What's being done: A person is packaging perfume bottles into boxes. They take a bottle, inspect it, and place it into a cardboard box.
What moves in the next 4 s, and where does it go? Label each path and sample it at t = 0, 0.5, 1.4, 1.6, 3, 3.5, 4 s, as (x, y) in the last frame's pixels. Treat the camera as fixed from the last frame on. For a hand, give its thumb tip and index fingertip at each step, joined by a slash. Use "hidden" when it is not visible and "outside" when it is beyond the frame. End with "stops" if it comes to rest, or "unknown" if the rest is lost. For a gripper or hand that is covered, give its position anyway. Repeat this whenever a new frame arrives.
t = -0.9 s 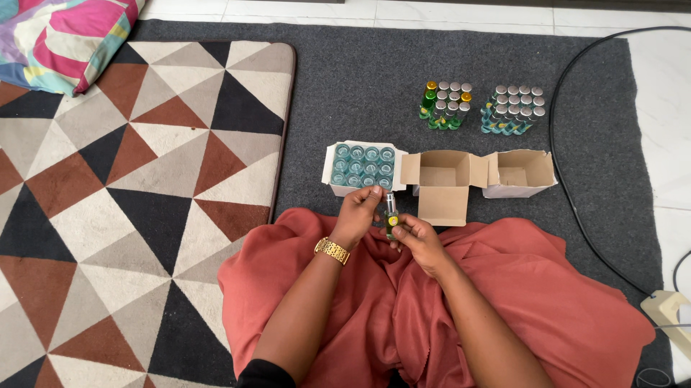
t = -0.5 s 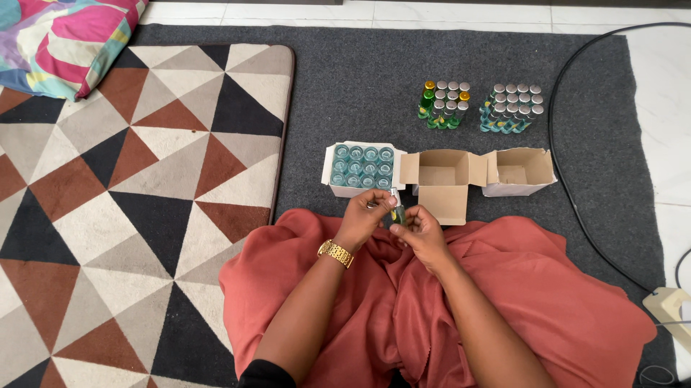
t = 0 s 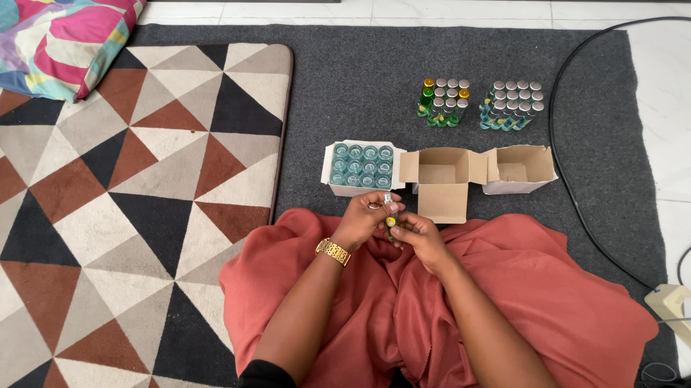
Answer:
small green perfume bottle with yellow label: (391, 218) (394, 217) (397, 212) (394, 216) (420, 211) (411, 207) (396, 209)
small silver bottle cap: (374, 206) (366, 208) (374, 206) (374, 207) (421, 225) (383, 212) (364, 202)
left hand: (401, 205)/(400, 198) (364, 181)/(381, 180) (402, 207)/(396, 196) (402, 206)/(401, 197) (422, 228)/(421, 220) (407, 209)/(409, 197) (387, 188)/(390, 181)
right hand: (388, 228)/(390, 224) (401, 219)/(389, 218) (392, 226)/(399, 215) (396, 221)/(393, 216) (427, 206)/(415, 198) (424, 209)/(413, 201) (397, 228)/(404, 214)

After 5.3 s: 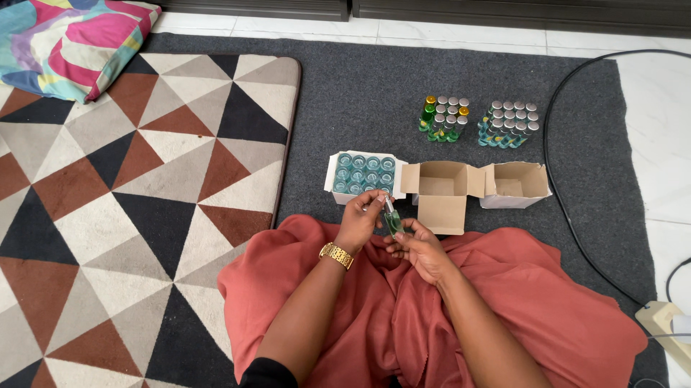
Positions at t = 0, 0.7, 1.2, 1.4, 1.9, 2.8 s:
left hand: (384, 195)/(389, 193) (378, 195)/(384, 193) (379, 195)/(384, 192) (379, 196)/(385, 192) (387, 199)/(388, 192) (396, 208)/(393, 197)
right hand: (396, 234)/(395, 226) (397, 233)/(392, 223) (401, 227)/(399, 224) (406, 222)/(396, 228) (409, 220)/(388, 233) (397, 232)/(396, 223)

